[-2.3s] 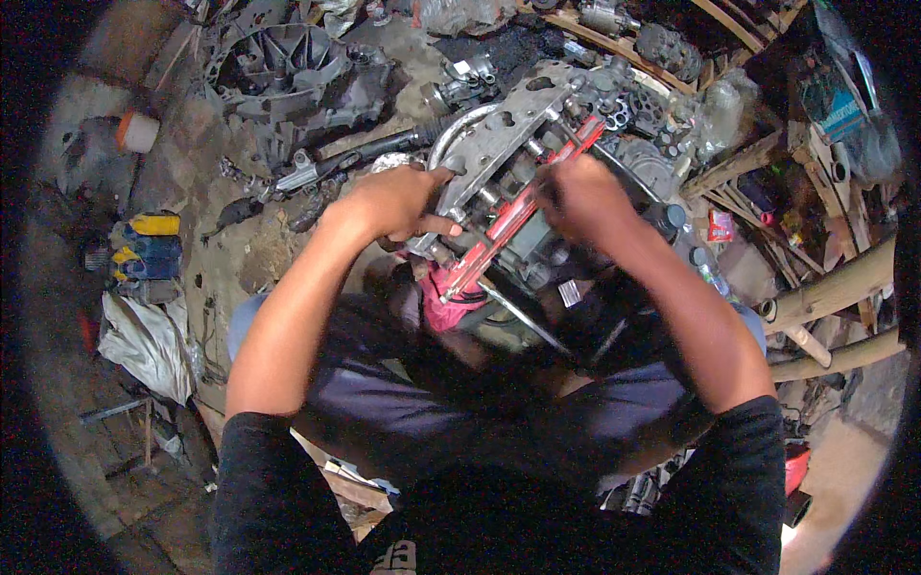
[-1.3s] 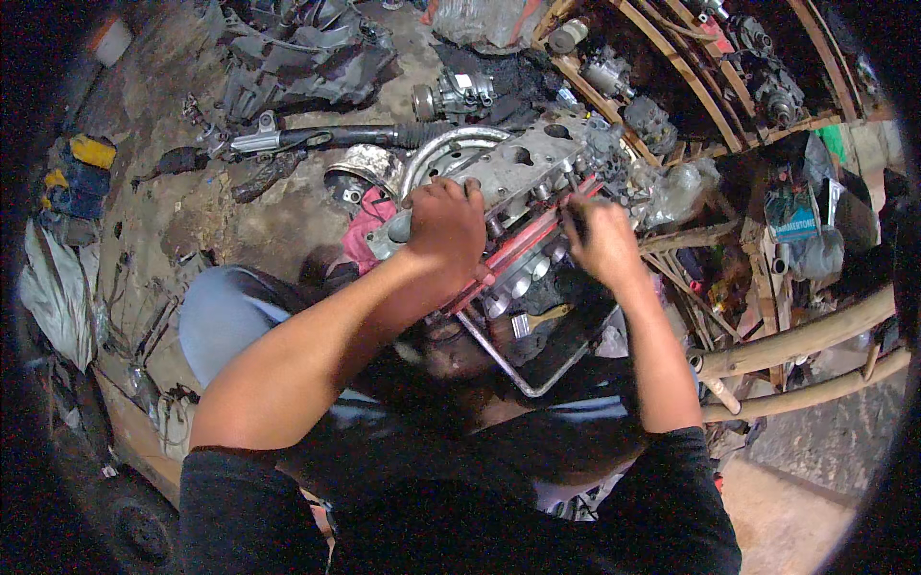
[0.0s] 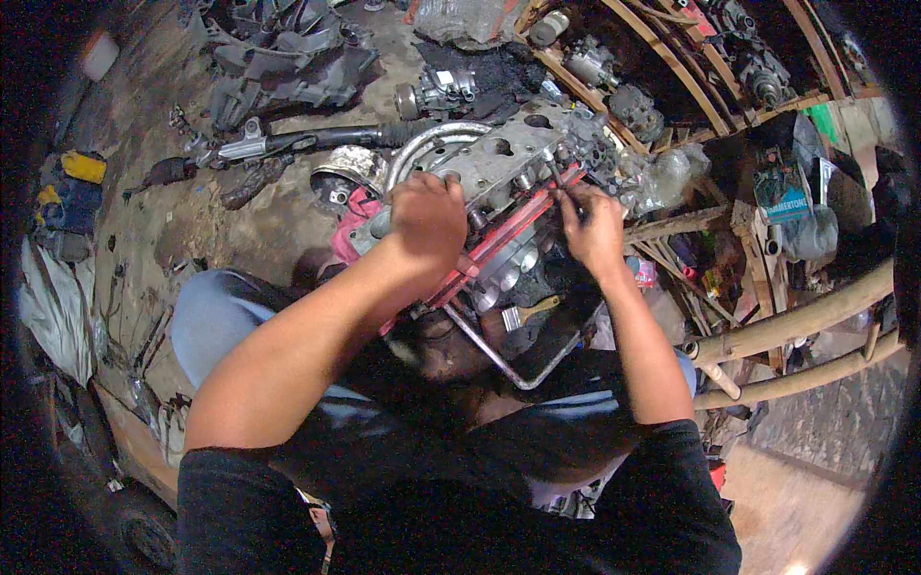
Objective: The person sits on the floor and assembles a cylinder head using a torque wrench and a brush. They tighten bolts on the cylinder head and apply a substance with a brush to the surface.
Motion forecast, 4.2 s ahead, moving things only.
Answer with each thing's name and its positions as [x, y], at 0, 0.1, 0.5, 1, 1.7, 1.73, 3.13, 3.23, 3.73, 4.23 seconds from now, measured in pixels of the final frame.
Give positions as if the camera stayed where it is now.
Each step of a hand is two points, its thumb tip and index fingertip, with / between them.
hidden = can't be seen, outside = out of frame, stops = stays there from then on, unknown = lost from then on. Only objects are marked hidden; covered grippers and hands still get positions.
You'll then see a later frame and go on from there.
small piece of sandpaper: [561, 191] [564, 194] [562, 188] [573, 181] [572, 178] [564, 181] [538, 211] [550, 197] [546, 200] [528, 214]
left hand: [465, 270]/[446, 180] [463, 268]/[446, 181] [464, 265]/[446, 177] [463, 264]/[445, 176] [456, 244]/[444, 177] [457, 248]/[444, 177] [467, 269]/[444, 178] [468, 272]/[445, 177] [465, 267]/[445, 176] [469, 275]/[444, 178]
right hand: [565, 197]/[567, 191] [567, 195]/[569, 190] [563, 194]/[573, 188] [570, 188]/[573, 182] [564, 185]/[568, 181] [563, 185]/[567, 182] [537, 215]/[540, 209] [543, 210]/[546, 205] [542, 208]/[544, 204] [538, 212]/[539, 208]

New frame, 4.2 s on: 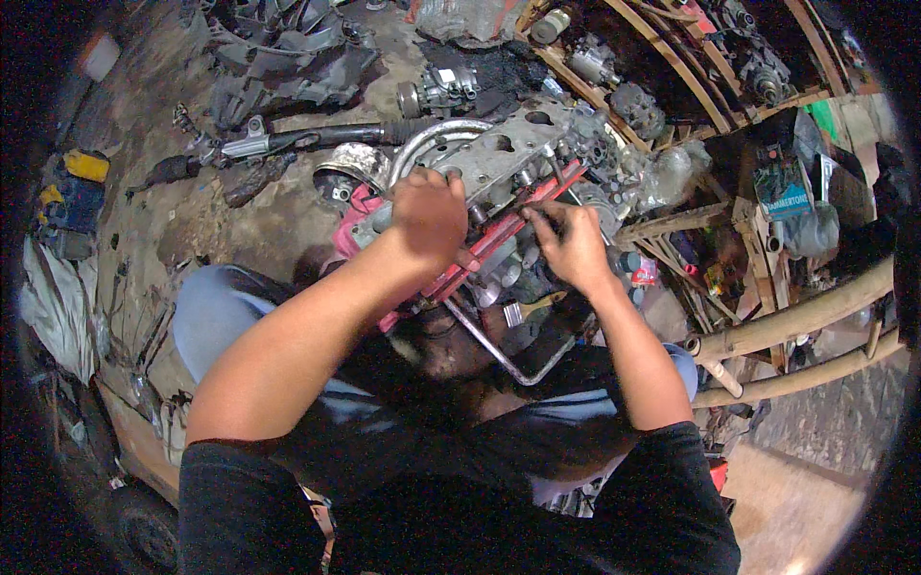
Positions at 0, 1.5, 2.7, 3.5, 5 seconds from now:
small piece of sandpaper: [530, 208] [516, 219] [577, 173] [573, 172] [569, 178]
left hand: [470, 269]/[446, 173] [442, 238]/[454, 169] [442, 273]/[456, 172] [442, 257]/[454, 175] [437, 257]/[454, 174]
right hand: [539, 207]/[540, 203] [521, 222]/[523, 218] [575, 177]/[582, 173] [566, 181]/[576, 175] [565, 182]/[567, 179]

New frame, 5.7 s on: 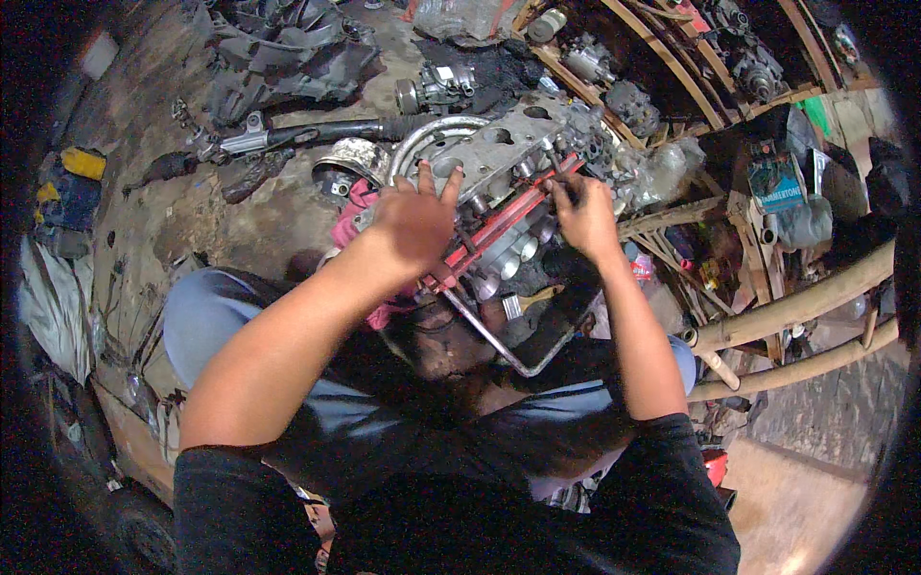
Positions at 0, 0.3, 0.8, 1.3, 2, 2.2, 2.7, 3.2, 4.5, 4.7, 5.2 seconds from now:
small piece of sandpaper: [555, 180] [553, 181] [547, 186] [553, 178] [547, 185] [528, 193] [552, 185] [517, 210] [496, 245] [518, 224] [494, 239]
left hand: [434, 244]/[454, 165] [439, 250]/[451, 166] [437, 265]/[452, 164] [436, 262]/[451, 164] [438, 263]/[451, 166] [437, 249]/[453, 166] [437, 229]/[454, 163] [445, 279]/[454, 172] [432, 214]/[463, 171] stops
right hand: [555, 182]/[557, 179] [553, 180]/[558, 179] [546, 186]/[549, 183] [551, 183]/[556, 179] [541, 191]/[543, 188] [537, 194]/[538, 190] [551, 194]/[553, 188] [526, 220]/[528, 209] [503, 254]/[504, 244] [515, 235]/[514, 225] [504, 240]/[502, 233]

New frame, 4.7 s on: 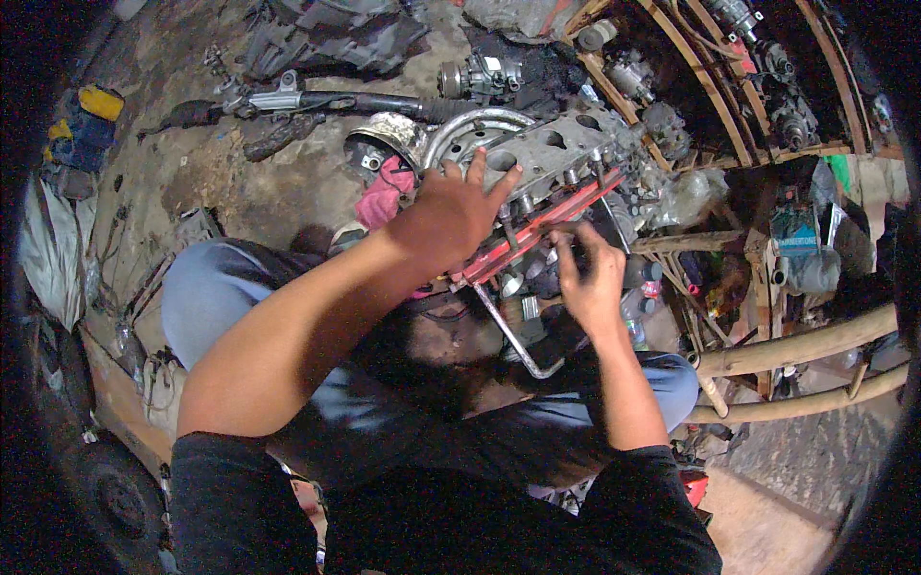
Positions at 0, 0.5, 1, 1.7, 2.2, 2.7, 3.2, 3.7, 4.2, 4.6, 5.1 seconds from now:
small piece of sandpaper: [560, 230] [533, 240] [570, 213] [551, 225] [554, 223] [538, 242] [537, 242] [586, 201] [578, 208] [589, 194] [567, 219]
left hand: [475, 204]/[512, 166] [473, 207]/[510, 167] [471, 208]/[512, 166] [466, 217]/[512, 164] [464, 239]/[512, 171] [463, 230]/[512, 169] [468, 218]/[511, 167] [465, 226]/[512, 168] [468, 224]/[512, 168] [455, 247]/[512, 166] [461, 256]/[509, 170]
right hand: [556, 240]/[556, 230] [543, 243]/[542, 235] [569, 224]/[569, 217] [555, 234]/[553, 227] [548, 238]/[549, 236] [544, 247]/[543, 241] [542, 243]/[546, 238] [580, 211]/[580, 203] [577, 214]/[579, 210] [581, 208]/[582, 202] [569, 223]/[572, 216]

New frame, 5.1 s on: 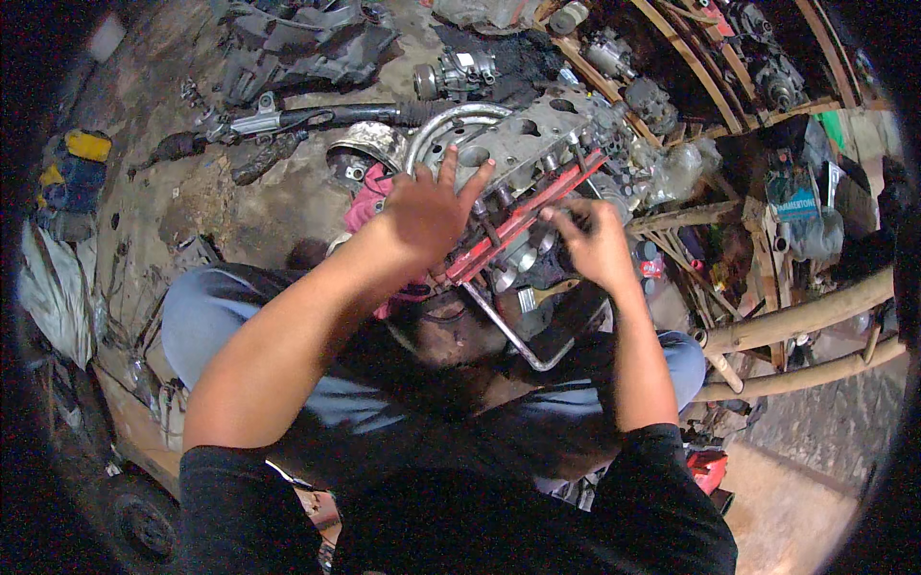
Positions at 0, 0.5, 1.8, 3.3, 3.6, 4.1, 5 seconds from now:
cylinder head with red fuel rail: [507, 191] [521, 200] [521, 200] [521, 200] [521, 200] [528, 196] [528, 197]
clear plastic bottle of dark green liquid: hidden hidden [643, 238] [685, 192] [682, 196] [682, 200] [677, 202]
small piece of sandpaper: [553, 208] [578, 202] hidden hidden hidden hidden hidden
left hand: [448, 257]/[487, 166] [560, 215]/[566, 189] [524, 133]/[511, 118] [550, 156]/[553, 143] [541, 167]/[546, 162] [543, 167]/[544, 154] [515, 166]/[526, 149]
right hand: [554, 212]/[557, 205] [591, 208]/[596, 199] [614, 227]/[652, 232] [639, 184]/[607, 165] [636, 188]/[604, 169] [642, 189]/[611, 172] [620, 194]/[583, 183]

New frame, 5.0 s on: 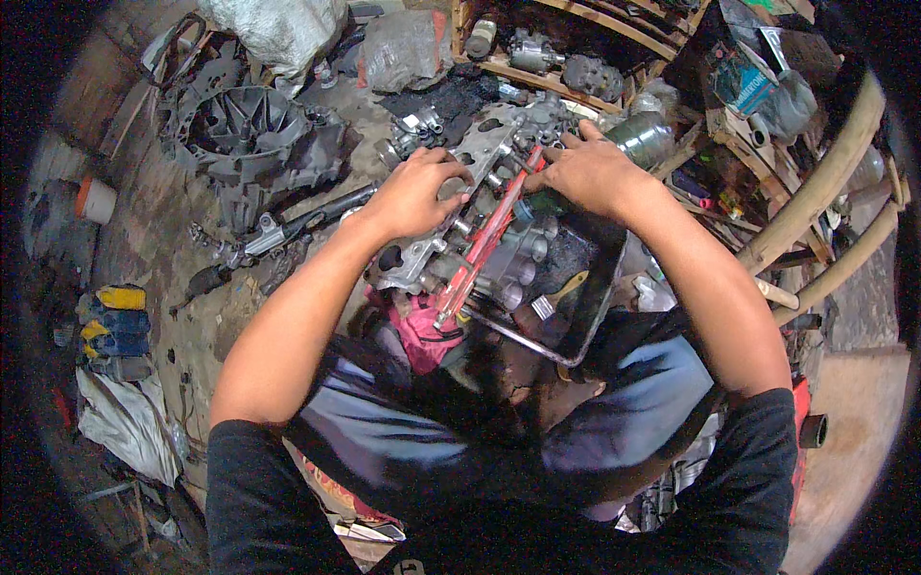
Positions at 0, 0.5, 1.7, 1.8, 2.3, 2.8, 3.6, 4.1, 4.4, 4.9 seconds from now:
clear plastic bottle of dark green liquid: [613, 155] [619, 152] [600, 223] [601, 223] [584, 176] [568, 162] [557, 211] [556, 263] [550, 268] [548, 268]
left hand: [461, 198]/[465, 180] [455, 204]/[458, 181] [412, 296]/[429, 192] [412, 296]/[429, 192] [412, 293]/[428, 192] [411, 293]/[428, 193] [408, 296]/[425, 194] [391, 303]/[428, 195] stops
right hand: [562, 177]/[529, 183] [569, 167]/[540, 169] [541, 218]/[528, 211] [538, 220]/[531, 215] [533, 184]/[501, 184] [521, 175]/[492, 177] [569, 222]/[510, 197] [546, 279]/[503, 248] [534, 286]/[491, 255] [524, 291]/[491, 252]

